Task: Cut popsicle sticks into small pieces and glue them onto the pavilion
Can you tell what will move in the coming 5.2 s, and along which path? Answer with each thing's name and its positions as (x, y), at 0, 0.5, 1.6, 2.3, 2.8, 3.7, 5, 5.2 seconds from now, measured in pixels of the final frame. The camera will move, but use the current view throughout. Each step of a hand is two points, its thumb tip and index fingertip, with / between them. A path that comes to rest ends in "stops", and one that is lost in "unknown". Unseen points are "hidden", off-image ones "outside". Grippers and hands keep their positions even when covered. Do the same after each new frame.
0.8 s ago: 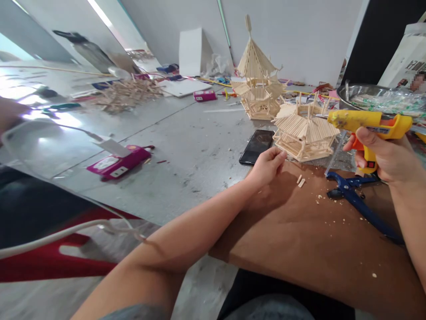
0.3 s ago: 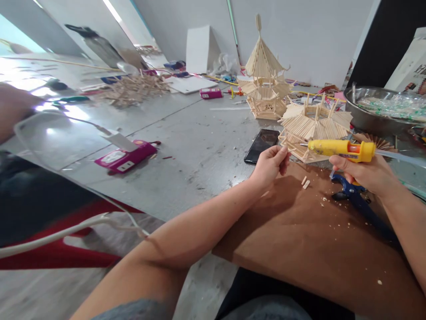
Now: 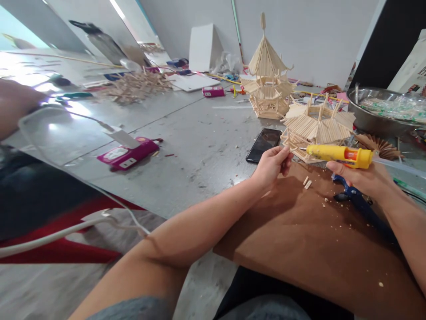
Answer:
yellow hot glue gun: (341, 156) (339, 158) (341, 156) (340, 157) (361, 148) (422, 122) stops
small popsicle stick piece: (294, 149) (294, 151) (294, 150) (295, 150) (302, 139) hidden hidden hidden
left hand: (292, 145)/(290, 158) (292, 147)/(290, 158) (293, 146)/(289, 158) (294, 146)/(289, 159) (299, 138)/(292, 152) (309, 132)/(302, 139) stops
right hand: (326, 163)/(326, 167) (325, 166)/(320, 157) (324, 163)/(324, 162) (324, 163)/(325, 165) unknown

